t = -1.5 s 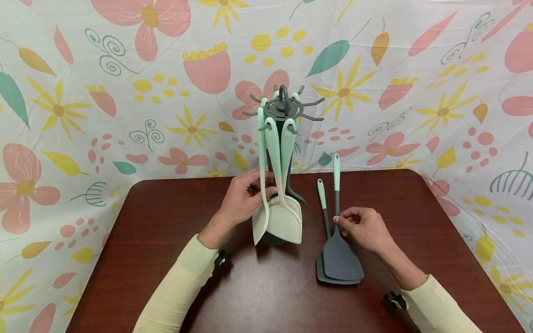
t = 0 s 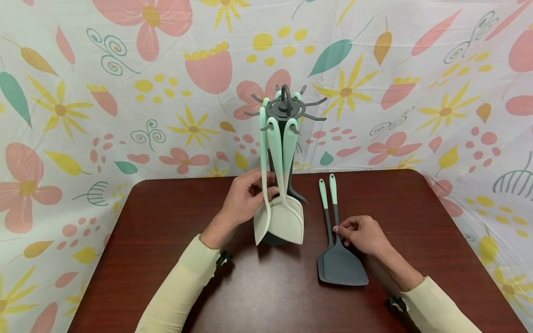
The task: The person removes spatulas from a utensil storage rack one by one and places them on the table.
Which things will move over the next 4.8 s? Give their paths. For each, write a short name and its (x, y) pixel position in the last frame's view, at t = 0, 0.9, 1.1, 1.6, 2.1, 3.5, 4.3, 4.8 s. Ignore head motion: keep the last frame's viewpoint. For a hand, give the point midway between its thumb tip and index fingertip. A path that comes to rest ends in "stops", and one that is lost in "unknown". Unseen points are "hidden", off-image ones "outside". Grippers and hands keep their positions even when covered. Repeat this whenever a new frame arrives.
right hand: (344, 230) (344, 232) (344, 232) (344, 232) (345, 232) (346, 231) (350, 221) (345, 213)

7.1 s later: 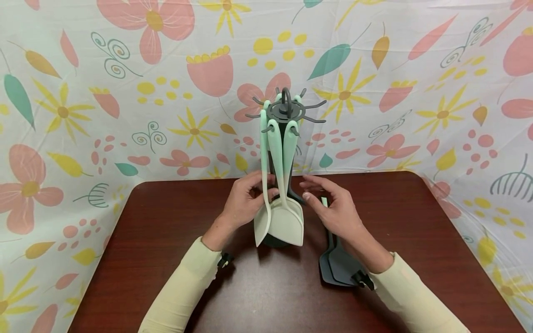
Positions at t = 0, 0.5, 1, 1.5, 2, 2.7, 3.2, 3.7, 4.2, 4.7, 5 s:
gray spatula with mint handle: (291, 180) (291, 180) (291, 180) (291, 180) (292, 170) (292, 169) (292, 167) (293, 165) (295, 162) (296, 158) (297, 156)
right hand: (313, 185) (308, 182) (303, 177) (299, 175) (297, 175) (297, 178) (298, 177) (299, 175) (301, 173) stops

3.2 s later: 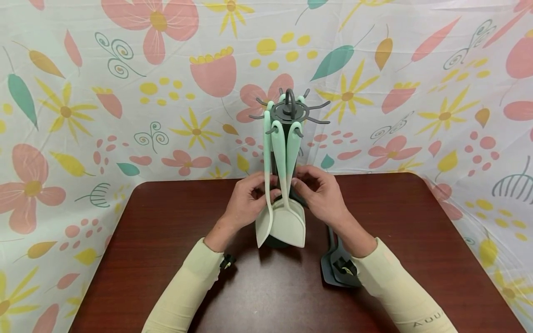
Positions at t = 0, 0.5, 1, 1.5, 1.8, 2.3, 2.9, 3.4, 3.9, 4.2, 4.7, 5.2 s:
gray spatula with mint handle: (296, 167) (296, 166) (299, 162) (299, 159) (301, 157) (307, 156) (317, 159) (326, 163) (333, 166) (335, 169) (338, 175) (342, 182)
right hand: (300, 178) (301, 176) (303, 174) (304, 172) (305, 172) (311, 173) (318, 176) (325, 179) (332, 184) (335, 186) (340, 189) (345, 194)

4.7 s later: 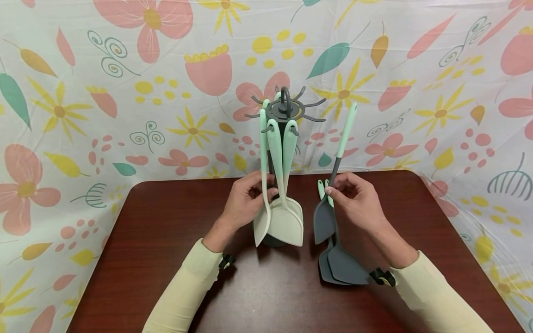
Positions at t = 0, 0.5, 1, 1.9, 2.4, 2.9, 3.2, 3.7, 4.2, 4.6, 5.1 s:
gray spatula with mint handle: (335, 173) (339, 180) (336, 190) (340, 206) (341, 214) (343, 220) (343, 222) (343, 227) stops
right hand: (337, 187) (342, 193) (342, 200) (347, 213) (349, 218) (351, 222) (351, 225) (351, 229) (350, 232) stops

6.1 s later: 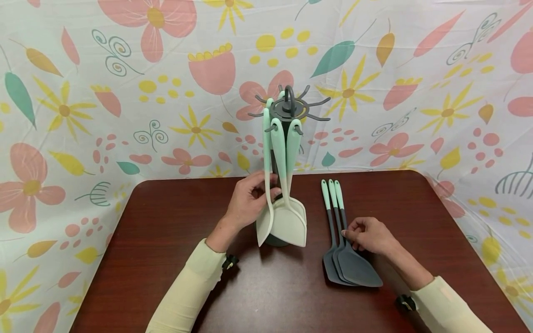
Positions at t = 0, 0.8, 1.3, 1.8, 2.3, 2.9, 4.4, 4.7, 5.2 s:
gray spatula with mint handle: (346, 232) (345, 233) (349, 262) stops
right hand: (354, 235) (356, 235) (358, 227) (357, 210) (350, 201) (340, 194) (315, 186) (311, 184) (306, 183)

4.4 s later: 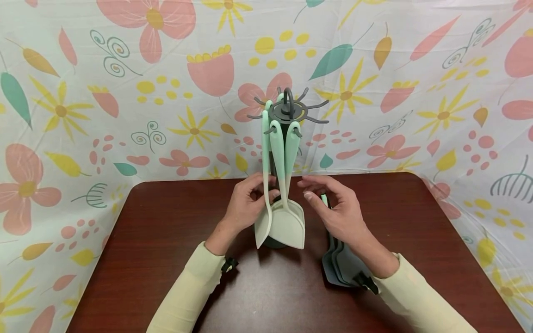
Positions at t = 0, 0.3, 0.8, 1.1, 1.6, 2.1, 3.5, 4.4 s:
right hand: (313, 187) (310, 185) (304, 184) (302, 186) (298, 189) stops

